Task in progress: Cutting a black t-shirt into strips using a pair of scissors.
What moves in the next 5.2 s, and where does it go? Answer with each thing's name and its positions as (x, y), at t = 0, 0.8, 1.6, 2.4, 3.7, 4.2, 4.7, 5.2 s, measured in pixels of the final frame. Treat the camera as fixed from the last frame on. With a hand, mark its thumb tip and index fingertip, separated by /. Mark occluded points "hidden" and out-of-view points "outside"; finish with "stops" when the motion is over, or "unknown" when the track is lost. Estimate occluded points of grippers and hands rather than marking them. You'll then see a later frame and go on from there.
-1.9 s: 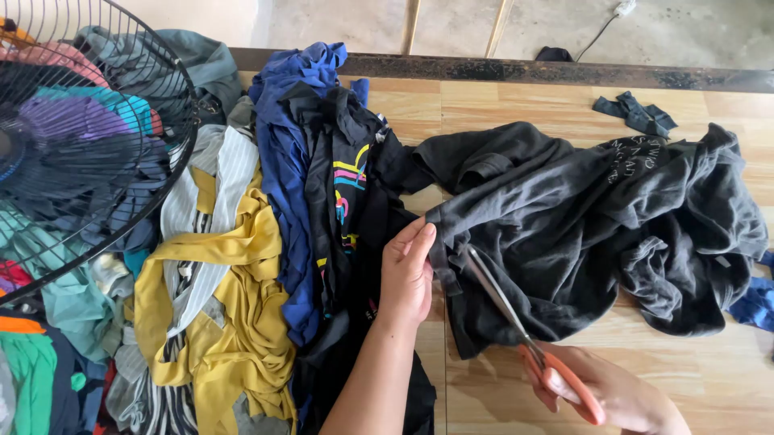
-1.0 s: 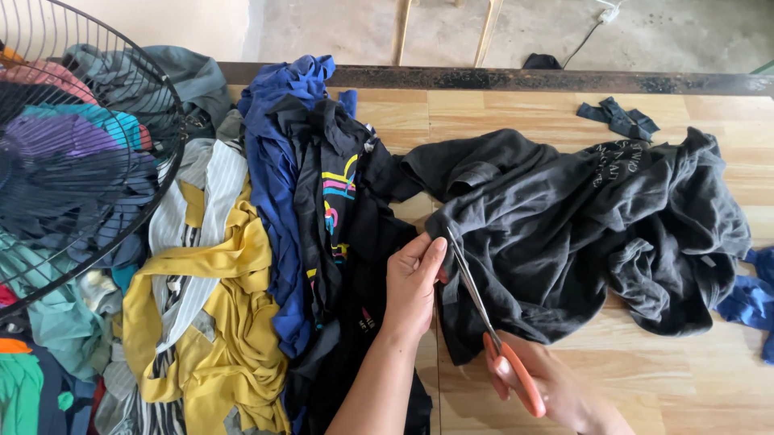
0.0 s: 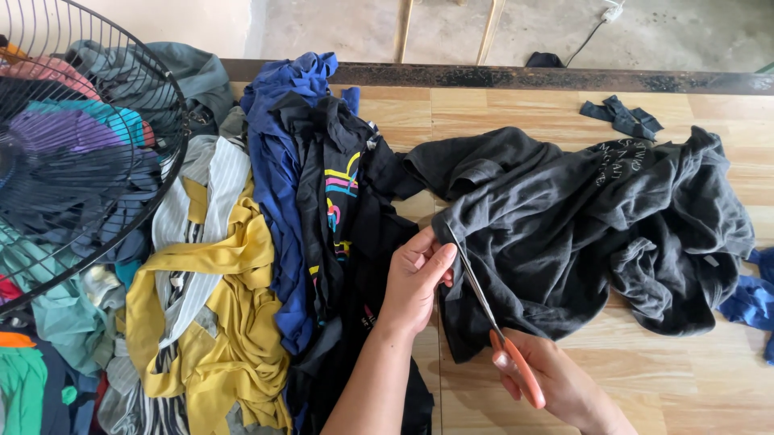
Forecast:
orange-handled scissors: (498, 331) (520, 368) (524, 339) (528, 350) (511, 339) (507, 334) stops
left hand: (453, 247)/(458, 229) (447, 240)/(461, 242) (456, 253)/(443, 212) (446, 265)/(446, 208) (461, 264)/(437, 199) (465, 268)/(443, 201) (470, 272)/(450, 204) (411, 225)/(432, 239)
right hand: (491, 352)/(493, 365) (524, 397)/(548, 407) (524, 360)/(541, 380) (535, 371)/(532, 386) (510, 355)/(518, 377) (508, 351)/(513, 373) stops

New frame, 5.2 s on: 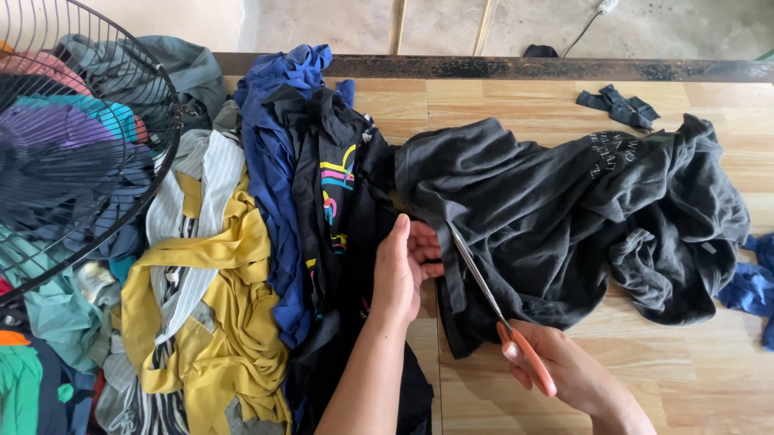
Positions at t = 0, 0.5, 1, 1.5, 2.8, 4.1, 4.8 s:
left hand: (405, 219)/(427, 233) (438, 231)/(434, 231) (442, 230)/(444, 234) (450, 247)/(464, 239) (453, 255)/(467, 248) (434, 233)/(444, 227) (444, 249)/(464, 236)
right hand: (501, 343)/(508, 360) (507, 342)/(513, 361) (511, 343)/(516, 362) (513, 341)/(514, 361) (514, 347)/(520, 365) (513, 349)/(517, 363) (511, 350)/(525, 367)

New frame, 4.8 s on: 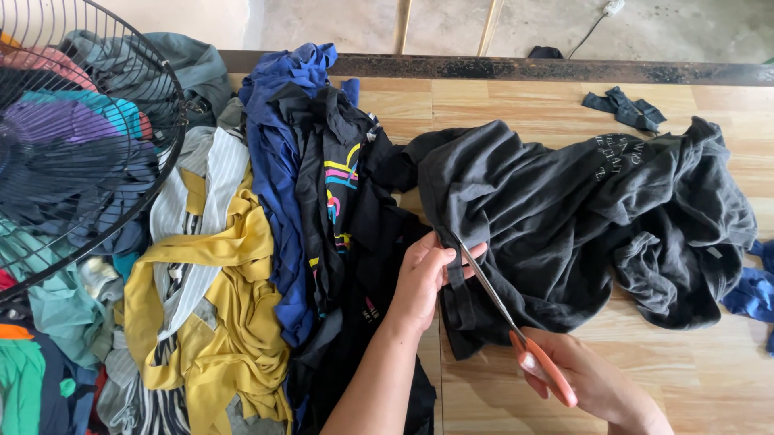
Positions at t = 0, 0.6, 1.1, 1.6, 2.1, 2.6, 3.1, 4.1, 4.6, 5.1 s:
orange-handled scissors: (520, 335) (521, 332) (520, 333) (524, 336) (519, 338) (518, 329) (508, 325) (510, 326) (514, 326) (521, 325)
left hand: (449, 251)/(469, 238) (459, 256)/(477, 248) (397, 222)/(439, 234) (438, 231)/(442, 233) (426, 225)/(440, 228) (447, 233)/(461, 239) (452, 236)/(462, 237) (460, 238)/(465, 240) (456, 233)/(464, 237) (468, 243)/(468, 241)
right hand: (516, 353)/(529, 370) (516, 351)/(525, 367) (519, 355)/(531, 371) (523, 354)/(531, 370) (520, 364)/(531, 375) (516, 348)/(523, 367) (509, 342)/(506, 360) (510, 342)/(509, 362) (512, 340)/(508, 359) (519, 338)/(515, 354)

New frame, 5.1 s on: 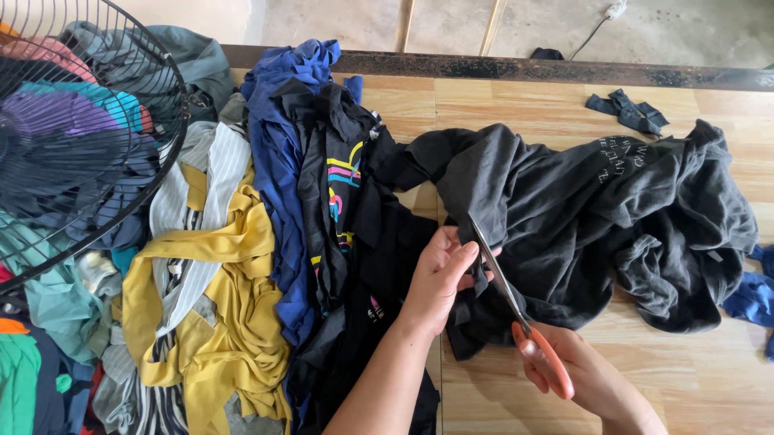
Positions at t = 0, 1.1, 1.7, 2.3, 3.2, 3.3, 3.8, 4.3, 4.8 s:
left hand: (473, 242)/(473, 240) (448, 231)/(452, 235) (443, 228)/(450, 228) (446, 229)/(460, 232) (466, 240)/(481, 248) (464, 240)/(481, 250) (438, 227)/(451, 236) (437, 228)/(452, 235) (459, 239)/(474, 238)
right hand: (521, 338)/(517, 354) (532, 349)/(534, 367) (526, 351)/(536, 372) (525, 353)/(533, 370) (534, 349)/(538, 369) (534, 347)/(538, 367) (529, 351)/(533, 368) (526, 353)/(533, 370) (533, 353)/(530, 367)

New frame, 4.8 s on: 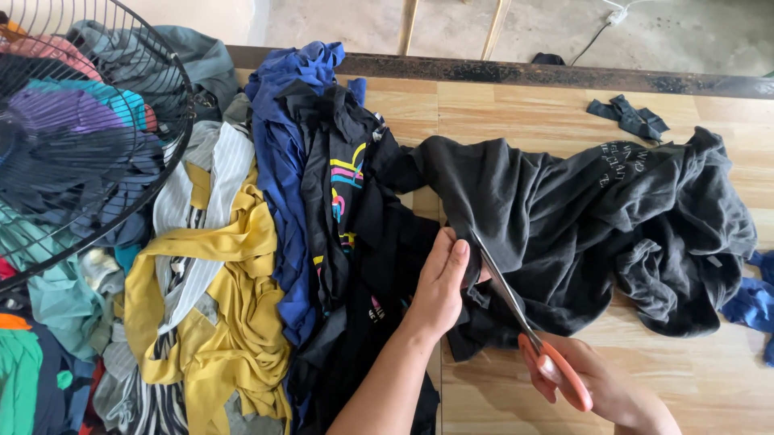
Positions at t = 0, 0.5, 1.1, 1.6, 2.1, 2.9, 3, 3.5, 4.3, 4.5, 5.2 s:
orange-handled scissors: (533, 338) (529, 332) (520, 340) (523, 342) (528, 339) (529, 338) (529, 341) (530, 338) (511, 320) stops
faded black t-shirt with white lettering: (589, 230) (591, 230) (588, 229) (587, 229) (587, 229) (585, 231) (586, 231) (583, 231) (582, 241) stops
left hand: (463, 241)/(478, 239) (464, 241)/(476, 242) (438, 226)/(443, 228) (435, 226)/(450, 209) (454, 234)/(473, 233) (453, 233)/(469, 233) (453, 233)/(469, 232) (468, 243)/(482, 237) (433, 230)/(443, 233) (437, 231)/(447, 234) (445, 237)/(453, 227)
right hand: (536, 356)/(532, 370) (527, 348)/(526, 366) (527, 366)/(530, 378) (523, 371)/(529, 374) (525, 359)/(533, 372) (527, 356)/(535, 372) (526, 359)/(535, 375) (530, 356)/(529, 372) (518, 339)/(516, 357) (516, 337)/(514, 354) (515, 331)/(517, 349)

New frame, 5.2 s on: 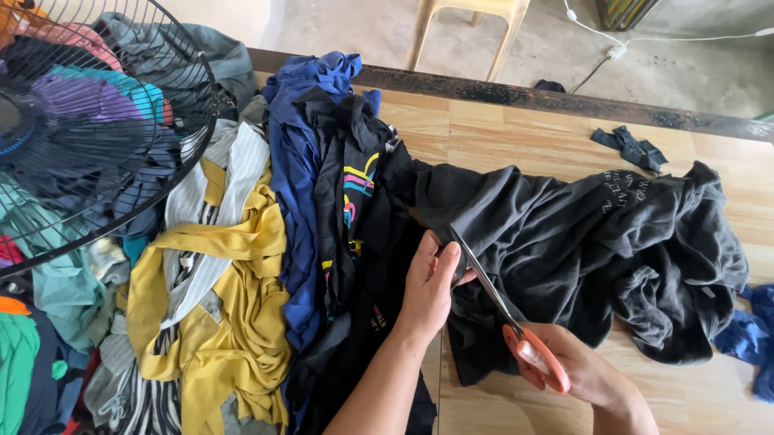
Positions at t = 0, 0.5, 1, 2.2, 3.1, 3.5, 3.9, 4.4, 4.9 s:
left hand: (455, 245)/(463, 236) (440, 235)/(446, 238) (438, 235)/(448, 240) (435, 235)/(457, 232) (446, 241)/(459, 246) (453, 244)/(464, 238) (449, 236)/(456, 237) (462, 246)/(466, 248) (465, 249)/(472, 245)

